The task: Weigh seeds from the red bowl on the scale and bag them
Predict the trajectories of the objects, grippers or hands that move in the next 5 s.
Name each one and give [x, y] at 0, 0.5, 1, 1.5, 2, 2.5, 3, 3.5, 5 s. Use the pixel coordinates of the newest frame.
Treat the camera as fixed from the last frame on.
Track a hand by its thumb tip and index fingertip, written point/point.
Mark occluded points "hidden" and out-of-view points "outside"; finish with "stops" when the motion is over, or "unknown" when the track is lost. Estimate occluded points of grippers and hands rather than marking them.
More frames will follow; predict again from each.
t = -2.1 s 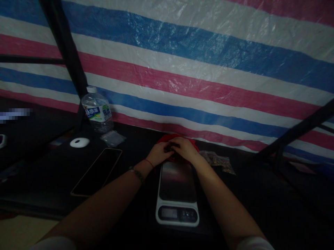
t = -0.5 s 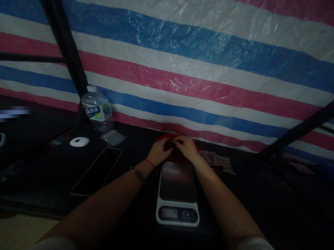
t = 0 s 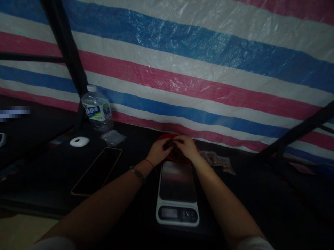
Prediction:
small clear plastic cup: [168, 144] [167, 144] [166, 143] [166, 142] [166, 142] [168, 145] [181, 172] [183, 176] [183, 176]
small clear zip bag: hidden hidden hidden hidden hidden [208, 180] [208, 180] [210, 179] [167, 139]
left hand: [172, 148]/[172, 139] [172, 148]/[170, 138] [171, 146]/[170, 139] [171, 145]/[170, 138] [171, 145]/[169, 137] [172, 149]/[172, 137] [183, 180]/[195, 162] [175, 152]/[179, 147] [171, 148]/[172, 146]
right hand: [176, 141]/[172, 140] [175, 142]/[171, 140] [175, 142]/[172, 141] [176, 141]/[173, 140] [178, 139]/[174, 137] [199, 139]/[195, 136] [202, 167]/[198, 164] [205, 166]/[202, 167] [170, 146]/[173, 147]

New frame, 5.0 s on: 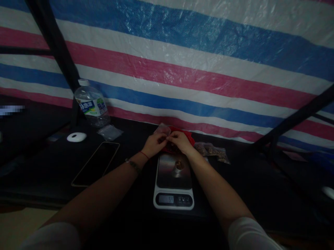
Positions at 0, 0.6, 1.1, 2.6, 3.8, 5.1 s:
small clear zip bag: [163, 132] [159, 133] [158, 132] [160, 132] [164, 131] [162, 139]
left hand: [167, 140]/[168, 138] [166, 138]/[167, 138] [166, 138]/[167, 138] [165, 140]/[166, 142] [167, 140]/[170, 136] [168, 146]/[167, 132]
right hand: [166, 138]/[169, 139] [166, 137]/[166, 136] [166, 138]/[164, 135] [168, 139]/[167, 141] [171, 135]/[166, 134] [179, 167]/[178, 161]

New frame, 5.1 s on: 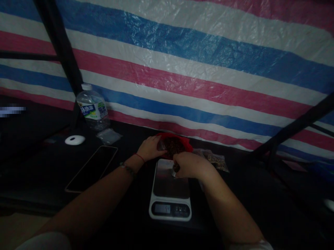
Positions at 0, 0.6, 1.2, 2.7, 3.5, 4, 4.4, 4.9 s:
small clear plastic cup: [176, 169] [173, 144] [172, 143] [169, 168] [170, 171] stops
small clear zip bag: [161, 144] [162, 145] [161, 145] [148, 136] [149, 137] stops
left hand: [167, 152]/[166, 137] [168, 153]/[164, 141] [167, 153]/[165, 141] [154, 134]/[150, 128] [155, 136]/[150, 132] [155, 140]/[155, 134] stops
right hand: [177, 175]/[176, 168] [174, 148]/[170, 140] [171, 147]/[171, 136] [174, 175]/[168, 168] [171, 147]/[169, 141] [166, 148]/[161, 143] [165, 146]/[159, 146] [173, 158]/[166, 146]

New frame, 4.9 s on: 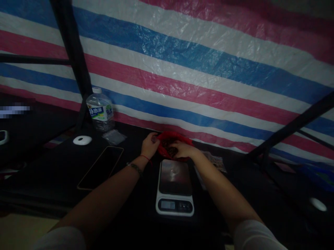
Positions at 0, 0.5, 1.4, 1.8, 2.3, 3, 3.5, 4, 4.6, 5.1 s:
small clear plastic cup: [175, 169] [175, 169] [175, 169] [176, 170] [180, 172] [171, 147] [166, 143] stops
small clear zip bag: [154, 139] [155, 139] [167, 158] [169, 165] [173, 169] [166, 149] [163, 144] stops
left hand: [158, 140]/[158, 135] [159, 141]/[159, 135] [169, 166]/[177, 154] [173, 174]/[176, 168] [179, 178]/[182, 171] [171, 151]/[171, 147] [168, 145]/[167, 141] [169, 149]/[168, 148] [170, 150]/[169, 147] [170, 148]/[168, 144]
right hand: [175, 158]/[168, 147] [173, 150]/[169, 142] [170, 153]/[167, 153] [170, 154]/[166, 150] [170, 154]/[166, 149] [171, 152]/[168, 151] [172, 152]/[168, 148] [175, 147]/[170, 145] [171, 146]/[167, 141] [178, 140]/[171, 139]

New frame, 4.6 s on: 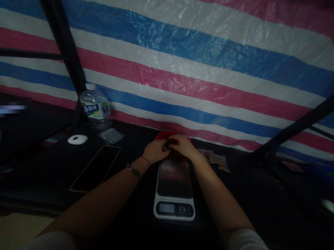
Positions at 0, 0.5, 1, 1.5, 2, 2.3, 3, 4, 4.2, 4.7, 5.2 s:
left hand: [169, 150]/[169, 146] [169, 147]/[168, 143] [169, 146]/[167, 143] [169, 146]/[167, 143] [169, 146]/[167, 143] [169, 148]/[167, 143] [169, 149]/[169, 145] [168, 149]/[167, 139] [169, 149]/[168, 143] [168, 147]/[166, 139] [168, 146]/[167, 140]
right hand: [171, 145]/[166, 140] [178, 138]/[170, 137] [176, 156]/[171, 150] [174, 156]/[170, 148] [175, 151]/[169, 148] [175, 150]/[170, 148] [171, 145]/[166, 140] [171, 140]/[168, 139] [171, 139]/[169, 139] [173, 138]/[169, 138] [172, 140]/[167, 139]

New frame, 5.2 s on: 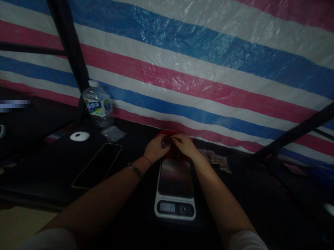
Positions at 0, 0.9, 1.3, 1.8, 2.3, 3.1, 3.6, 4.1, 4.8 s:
small clear plastic cup: [168, 140] [180, 157] [176, 172] stops
small clear zip bag: [164, 143] [161, 140] [163, 142] [168, 145] [171, 144] [162, 139] stops
left hand: [169, 145]/[168, 139] [167, 142]/[166, 131] [170, 145]/[168, 132] [170, 151]/[173, 135] [170, 151]/[174, 137] [168, 142]/[163, 135] stops
right hand: [173, 139]/[169, 138] [179, 161]/[179, 145] [180, 167]/[181, 153] [169, 146]/[167, 149] [174, 148]/[172, 145] [172, 148]/[167, 144] [171, 150]/[168, 148] [175, 148]/[171, 147] [177, 148]/[172, 147]

